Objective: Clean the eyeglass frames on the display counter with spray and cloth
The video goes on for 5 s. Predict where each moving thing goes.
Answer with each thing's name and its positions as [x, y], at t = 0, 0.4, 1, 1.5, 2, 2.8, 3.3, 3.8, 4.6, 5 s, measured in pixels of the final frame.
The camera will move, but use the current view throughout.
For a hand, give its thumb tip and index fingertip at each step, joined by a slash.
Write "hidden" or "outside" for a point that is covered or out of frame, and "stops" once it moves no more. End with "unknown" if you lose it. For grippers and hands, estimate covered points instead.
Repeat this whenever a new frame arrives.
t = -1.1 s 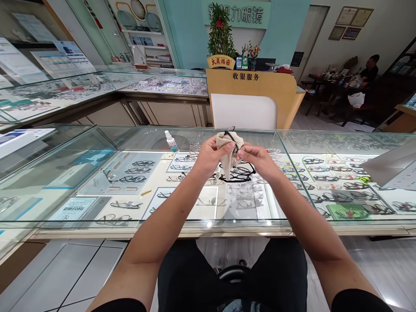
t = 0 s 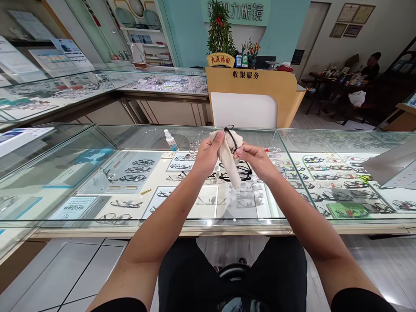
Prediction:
black half-rim eyeglasses: [237, 149] [246, 142] [245, 143] [238, 150] [237, 149] [250, 135] [244, 139] [247, 139] [234, 145] [240, 144]
beige cleaning cloth: [228, 153] [229, 146] [229, 148] [227, 152] [227, 147] [239, 163] [237, 163] [231, 156] [227, 141] [232, 143]
left hand: [223, 130]/[226, 146] [222, 128]/[229, 138] [219, 125]/[228, 135] [229, 134]/[230, 146] [239, 145]/[231, 142] [242, 144]/[236, 161] [255, 157]/[240, 160] [230, 131]/[233, 142] [215, 120]/[231, 131] [229, 128]/[242, 136]
right hand: [236, 150]/[234, 160] [247, 140]/[244, 150] [245, 142]/[243, 151] [237, 148]/[237, 158] [237, 148]/[236, 158] [251, 135]/[247, 144] [245, 139]/[242, 149] [249, 138]/[246, 148] [233, 152]/[233, 157] [238, 148]/[235, 152]

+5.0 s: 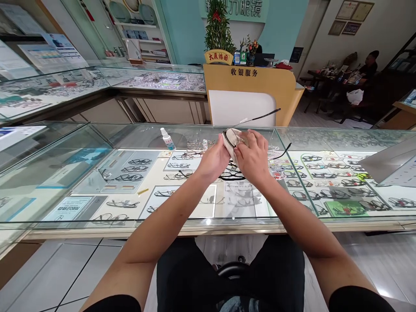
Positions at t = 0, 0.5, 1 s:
black half-rim eyeglasses: [238, 143] [261, 127] [263, 126]
beige cleaning cloth: [230, 142] [221, 163] [217, 114]
left hand: [226, 126]/[239, 135] [226, 128]/[221, 144] [248, 123]/[233, 94]
right hand: [236, 147]/[233, 151] [261, 127]/[257, 138] [263, 119]/[266, 134]

